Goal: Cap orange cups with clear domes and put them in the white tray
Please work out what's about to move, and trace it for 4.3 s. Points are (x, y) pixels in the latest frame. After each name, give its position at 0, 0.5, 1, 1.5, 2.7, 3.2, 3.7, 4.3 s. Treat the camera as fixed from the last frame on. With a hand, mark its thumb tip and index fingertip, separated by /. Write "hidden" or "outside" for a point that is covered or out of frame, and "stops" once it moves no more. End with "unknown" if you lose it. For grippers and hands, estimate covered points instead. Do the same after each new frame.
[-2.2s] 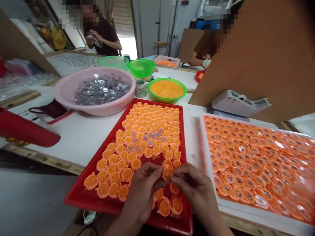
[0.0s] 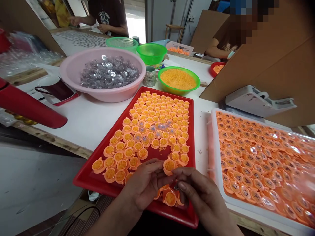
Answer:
orange cup: (170, 167) (174, 170) (180, 172) (179, 177) (183, 175) (184, 174) (224, 153) (231, 137)
clear plastic dome: (176, 185) (182, 180) (182, 176) (180, 181) (183, 176) (184, 177) (224, 155) hidden
left hand: (169, 162)/(165, 164) (173, 163)/(170, 169) (176, 171)/(178, 176) (183, 187)/(177, 176) (185, 172)/(186, 167) (188, 174)/(185, 176) (203, 167)/(194, 157) (167, 161)/(169, 165)
right hand: (181, 181)/(174, 173) (184, 178)/(183, 177) (184, 176)/(185, 175) (190, 183)/(185, 183) (189, 174)/(184, 171) (184, 181)/(182, 175) (232, 156)/(226, 154) (234, 135)/(234, 136)

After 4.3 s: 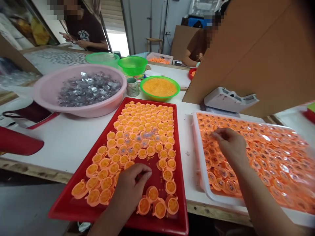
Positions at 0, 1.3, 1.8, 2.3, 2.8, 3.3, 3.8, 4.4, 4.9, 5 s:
orange cup: (213, 136) (221, 135) hidden hidden hidden hidden hidden hidden hidden hidden
orange cup: (162, 164) (162, 164) (162, 164) (155, 164) (148, 164) (153, 161) (156, 159) (153, 160) (157, 162) (157, 163)
clear plastic dome: hidden hidden hidden (156, 134) (160, 141) (163, 157) (167, 161) (160, 168) (158, 165) (157, 167)
left hand: (153, 171)/(155, 175) (158, 169)/(158, 173) (159, 170)/(167, 164) unknown
right hand: (214, 134)/(215, 135) (224, 124)/(223, 129) (197, 141)/(195, 145) (162, 139)/(157, 138) (161, 143)/(161, 143) (167, 155)/(165, 151) (168, 161)/(168, 156) (161, 162)/(163, 162) (161, 165)/(162, 168) (163, 166)/(163, 168)

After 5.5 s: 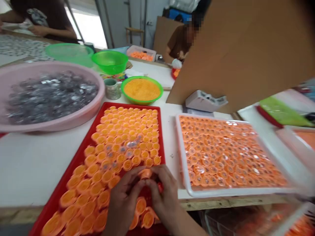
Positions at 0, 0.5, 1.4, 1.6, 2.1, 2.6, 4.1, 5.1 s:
orange cup: (146, 174) (159, 163) (185, 139) hidden hidden hidden hidden hidden
orange cup: (136, 161) (136, 161) (136, 161) (136, 161) (135, 161) (140, 164) (145, 180) (146, 178)
clear plastic dome: (146, 178) (159, 167) hidden hidden hidden hidden hidden hidden
clear plastic dome: hidden hidden hidden hidden (132, 146) (136, 146) (144, 179) (146, 181)
left hand: (147, 177)/(144, 168) (167, 167)/(158, 159) (154, 177)/(156, 176) (148, 182)/(151, 179) (132, 166)/(136, 163) (135, 166)/(139, 165) (144, 180)/(153, 170) (147, 183)/(149, 172)
right hand: (152, 177)/(148, 174) (163, 169)/(163, 166) (188, 139)/(184, 142) (172, 140)/(168, 142) (137, 149)/(135, 150) (140, 146)/(137, 149) (149, 178)/(145, 179) (154, 181)/(152, 182)

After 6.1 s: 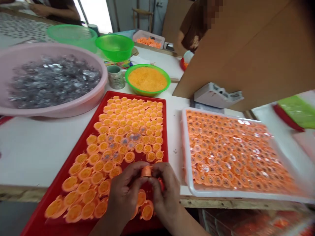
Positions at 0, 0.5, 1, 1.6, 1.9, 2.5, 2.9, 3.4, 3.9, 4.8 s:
orange cup: (147, 171) (211, 141) hidden hidden hidden hidden hidden hidden hidden hidden
orange cup: (129, 157) (129, 157) (129, 157) (132, 156) (133, 156) (138, 172) (143, 172) (149, 172) (152, 171) (216, 139)
clear plastic dome: (147, 176) (213, 139) hidden hidden hidden hidden hidden hidden hidden hidden
clear plastic dome: hidden hidden hidden (131, 138) (138, 136) (150, 176) (153, 176) (149, 173) (152, 174) (218, 138)
left hand: (145, 174)/(148, 167) (172, 173)/(168, 156) (151, 171)/(156, 175) (127, 159)/(132, 155) (129, 160)/(132, 159) (141, 177)/(143, 167) (148, 178)/(150, 167) (147, 178)/(153, 164) (149, 180)/(154, 166) (169, 172)/(165, 163)
right hand: (155, 176)/(152, 171) (213, 140)/(211, 142) (210, 132)/(210, 133) (137, 140)/(133, 143) (141, 138)/(141, 140) (151, 171)/(151, 167) (154, 171)/(155, 169) (150, 171)/(154, 170) (154, 175)/(156, 175) (219, 136)/(217, 140)

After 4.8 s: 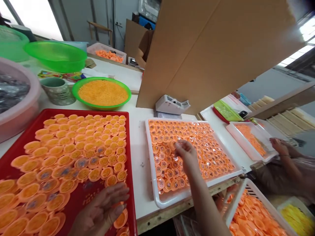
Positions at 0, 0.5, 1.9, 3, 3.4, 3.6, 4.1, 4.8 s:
orange cup: (94, 174) (94, 174) (98, 218) (104, 208) (107, 210) (104, 206) (103, 211) (104, 212)
clear plastic dome: hidden hidden (96, 220) (102, 214) (104, 216) (101, 214) (100, 218) (101, 223)
left hand: (123, 202)/(123, 189) (106, 202)/(110, 205) (103, 229)/(108, 212) (101, 221)/(103, 202) (103, 224)/(108, 207) (97, 221)/(102, 207) (98, 230)/(101, 220) (99, 219)/(104, 210)
right hand: (173, 144)/(174, 147) (173, 139)/(174, 140) (106, 215)/(97, 226) (110, 213)/(108, 215) (113, 209)/(110, 215) (110, 211)/(109, 215) (111, 215)/(106, 221) (111, 213)/(105, 216)

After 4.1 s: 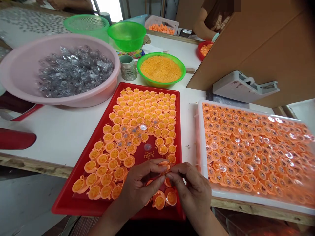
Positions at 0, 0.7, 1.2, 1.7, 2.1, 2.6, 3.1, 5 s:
orange cup: (164, 167) (164, 167) (163, 167) (163, 166) (159, 161) (159, 166) (162, 160) (233, 136)
clear plastic dome: (165, 170) (165, 174) (164, 169) (164, 168) (160, 166) (160, 171) (162, 164) hidden
left hand: (164, 178)/(169, 173) (164, 171)/(168, 167) (160, 164)/(166, 160) (159, 164)/(165, 160) (161, 166)/(159, 155) (162, 171)/(161, 161) (164, 165)/(161, 155) (166, 160)/(167, 165)
right hand: (171, 173)/(169, 175) (171, 171)/(168, 171) (167, 165)/(168, 169) (168, 164)/(167, 168) (167, 168)/(165, 169) (169, 173)/(165, 173) (167, 167)/(167, 160) (232, 134)/(229, 134)

